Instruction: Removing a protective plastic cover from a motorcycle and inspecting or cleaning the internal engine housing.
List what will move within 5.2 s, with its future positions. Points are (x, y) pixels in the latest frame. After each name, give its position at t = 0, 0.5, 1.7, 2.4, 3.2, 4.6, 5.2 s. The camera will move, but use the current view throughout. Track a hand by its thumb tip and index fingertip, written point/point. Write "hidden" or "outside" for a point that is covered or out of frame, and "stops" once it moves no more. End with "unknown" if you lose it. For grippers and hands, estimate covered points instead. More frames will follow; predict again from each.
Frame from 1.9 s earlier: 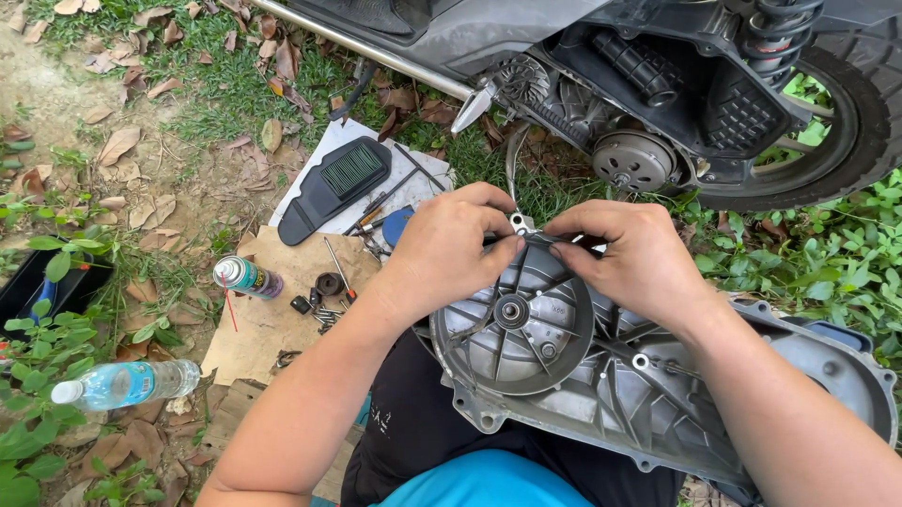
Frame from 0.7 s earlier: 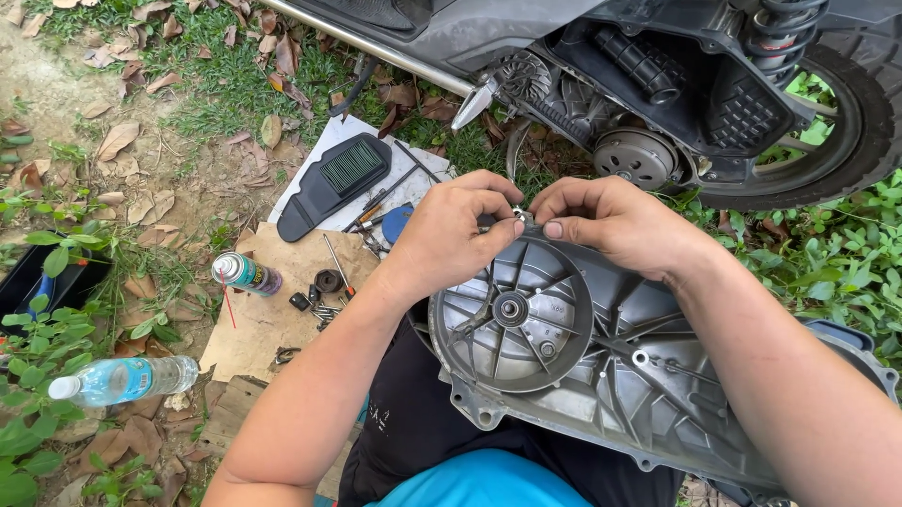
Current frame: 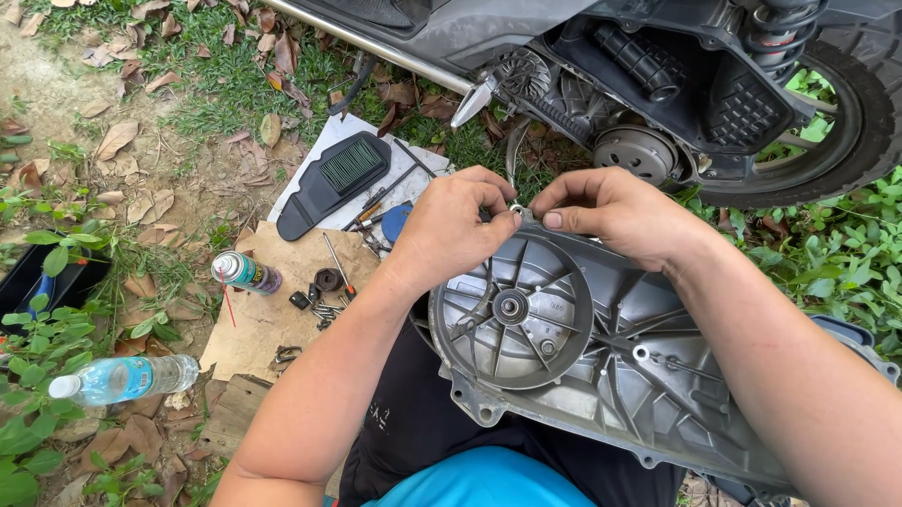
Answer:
gray metal transmission cover: (640, 356) (639, 358) (622, 360) (622, 364) (612, 360) (609, 363) (613, 342)
left hand: (508, 221)/(503, 234) (512, 223)/(498, 237) (423, 292)/(415, 297) (423, 266)/(417, 282) (429, 260)/(434, 275) (423, 295)/(424, 287) (425, 305)/(429, 305)
right hand: (547, 222)/(540, 224) (540, 221)/(539, 216) (544, 229)/(537, 225) (519, 258)/(507, 243) (453, 245)/(459, 251) (433, 248)/(454, 260) (491, 354)/(483, 345)

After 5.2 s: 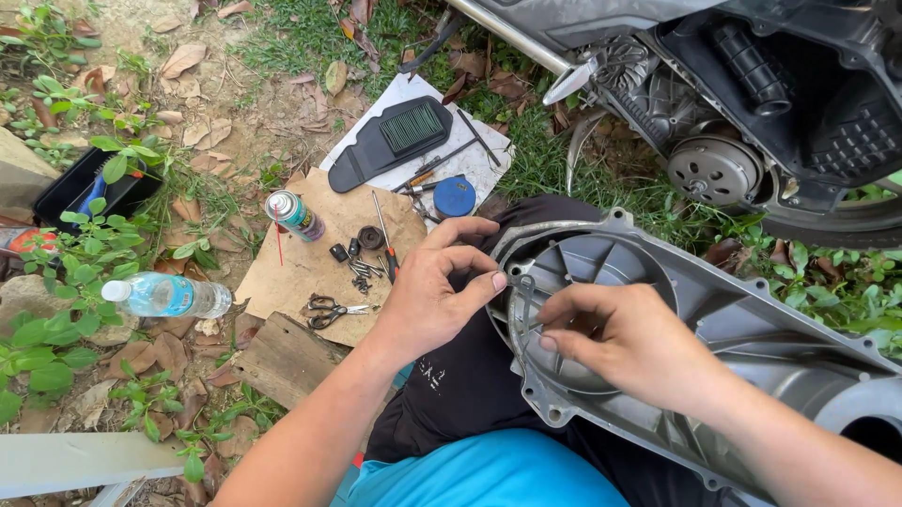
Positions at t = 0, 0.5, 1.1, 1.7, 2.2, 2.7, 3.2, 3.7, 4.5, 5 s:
gray metal transmission cover: (698, 352) (696, 363) (698, 363) (697, 360) (700, 362) (712, 365) (704, 367) (699, 368) (696, 375) (697, 381)
left hand: (500, 280)/(501, 282) (520, 298)/(515, 292) (512, 324)/(497, 269) (519, 341)/(490, 255) (520, 344)/(495, 254) (513, 338)/(494, 250) (509, 333)/(496, 250) (524, 326)/(500, 243) (513, 261)/(508, 207) (513, 252)/(529, 229)
right hand: (555, 342)/(546, 332) (521, 337)/(521, 334) (521, 334)/(526, 334) (515, 324)/(524, 332) (514, 326)/(525, 333) (531, 329)/(527, 334) (622, 241)/(618, 179) (565, 226)/(562, 227) (562, 221)/(563, 234) (560, 224)/(564, 235)

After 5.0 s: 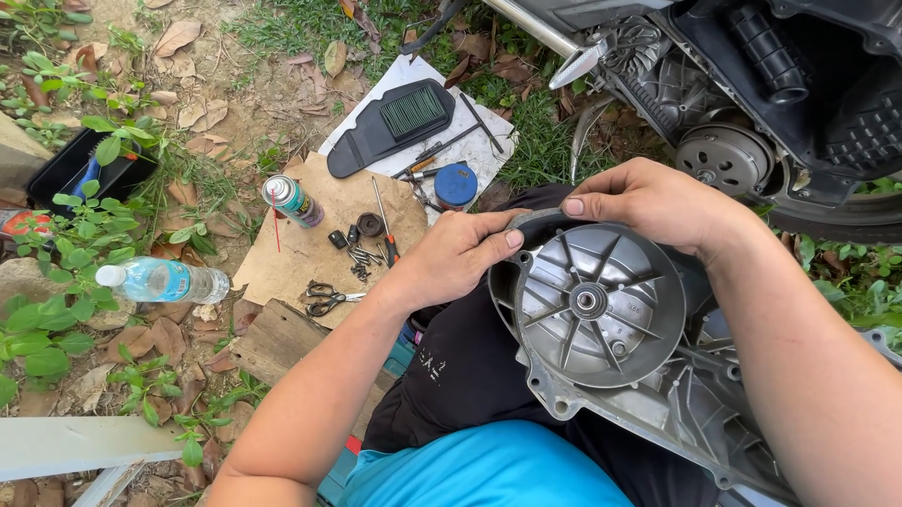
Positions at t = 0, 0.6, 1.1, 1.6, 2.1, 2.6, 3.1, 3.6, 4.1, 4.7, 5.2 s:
gray metal transmission cover: (702, 372) (693, 355) (703, 360) (711, 363) (753, 346) (766, 359) (737, 346) (729, 339) stops
orange and gray screwdriver: (388, 235) (388, 235) (388, 235) (415, 218) hidden (853, 328) (773, 281) (728, 263) (727, 254) (753, 253) (728, 245)
left hand: (518, 236)/(534, 214) (429, 196)/(440, 182) (413, 262)/(391, 264) (423, 261)/(425, 261) (479, 329)/(512, 240) (658, 207)/(629, 164) (583, 203)/(572, 202) stops
right hand: (566, 210)/(570, 221) (593, 218)/(592, 190) unknown

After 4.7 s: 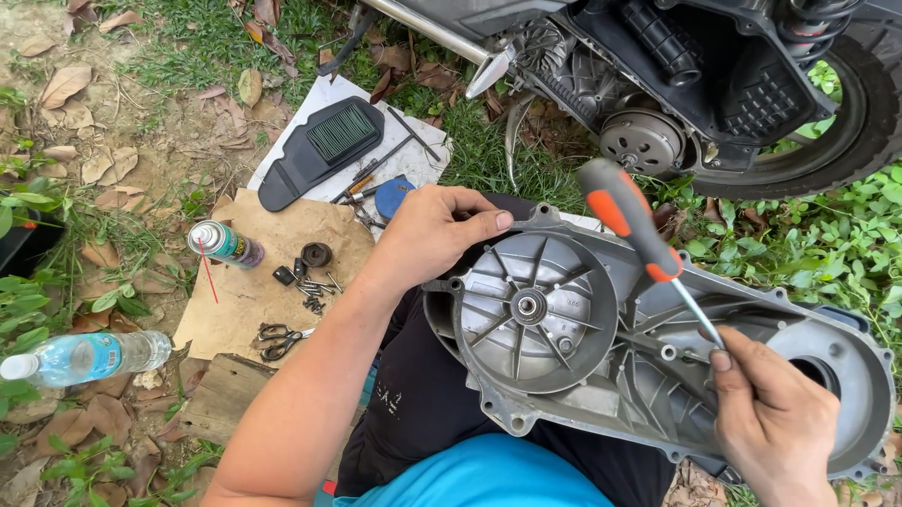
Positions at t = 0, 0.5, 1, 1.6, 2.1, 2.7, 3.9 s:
gray metal transmission cover: (658, 342) (661, 341) (660, 339) (662, 342) (657, 340) (658, 342) (636, 349)
orange and gray screwdriver: (661, 263) (626, 261) (625, 256) (654, 267) (629, 259) (628, 262) (604, 246)
left hand: (503, 222)/(498, 227) (505, 220)/(498, 225) (505, 219)/(497, 226) (505, 217)/(495, 226) (502, 217)/(492, 226) (500, 217)/(490, 227) (430, 263)/(431, 240)
right hand: (720, 356)/(715, 331) (705, 351)/(698, 325) (700, 345)/(692, 321) (725, 358)/(720, 332) (713, 347)/(708, 323) (712, 351)/(707, 327) (674, 342)/(671, 306)

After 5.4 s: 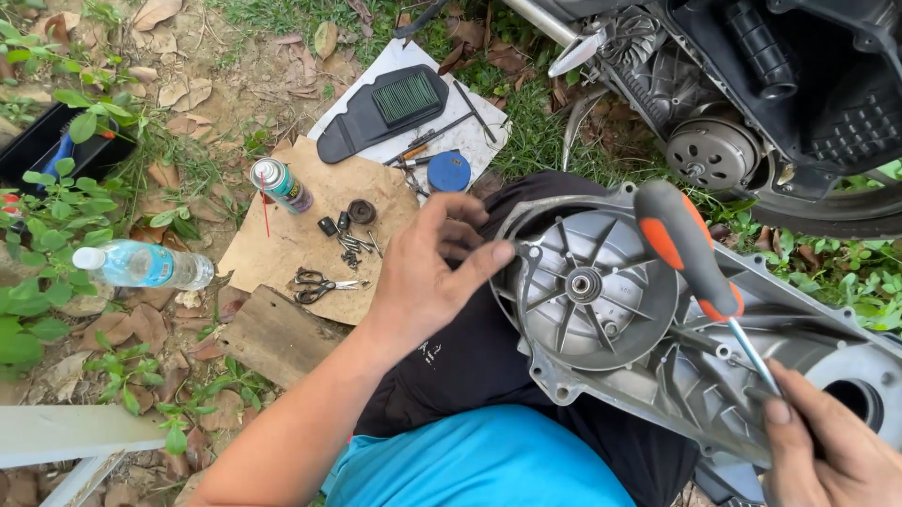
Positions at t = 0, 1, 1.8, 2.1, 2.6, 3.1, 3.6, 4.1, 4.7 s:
orange and gray screwdriver: (720, 303) (610, 376) (611, 370) (646, 382) (630, 386) (657, 363) (650, 340) (672, 322) (667, 344)
left hand: (507, 253)/(486, 217) (528, 269)/(501, 238) (527, 272)/(504, 231) (524, 271)/(503, 235) (528, 272)/(507, 234) (528, 258)/(501, 244) (520, 255)/(500, 246) (511, 255)/(493, 247) (508, 255)/(499, 240)
right hand: (779, 403)/(784, 373) (684, 464)/(683, 441) (674, 459)/(676, 445) (679, 459)/(681, 450) (670, 462)/(667, 447) (722, 460)/(718, 434) (707, 412)/(698, 395) (719, 403)/(709, 373) (708, 396)/(689, 365)

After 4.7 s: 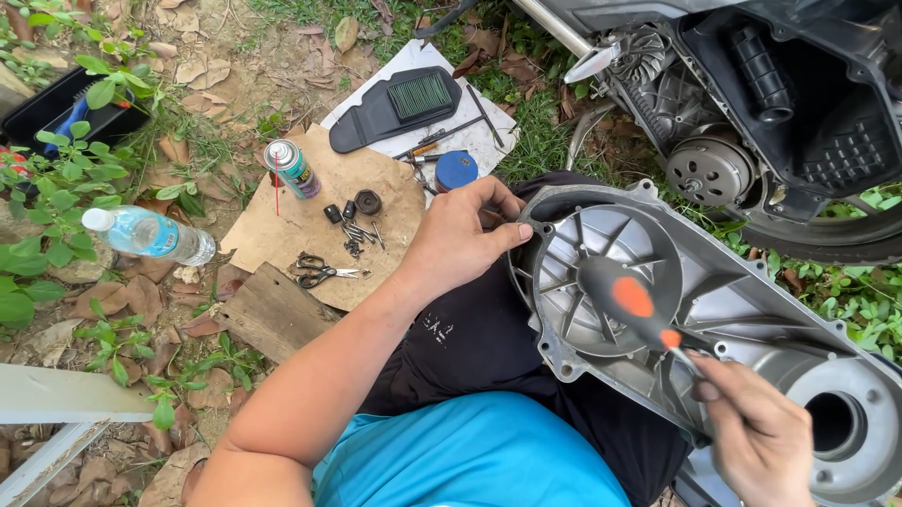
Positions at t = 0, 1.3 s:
orange and gray screwdriver: (665, 337) (628, 293)
right hand: (702, 389)/(685, 357) (686, 369)/(669, 336)

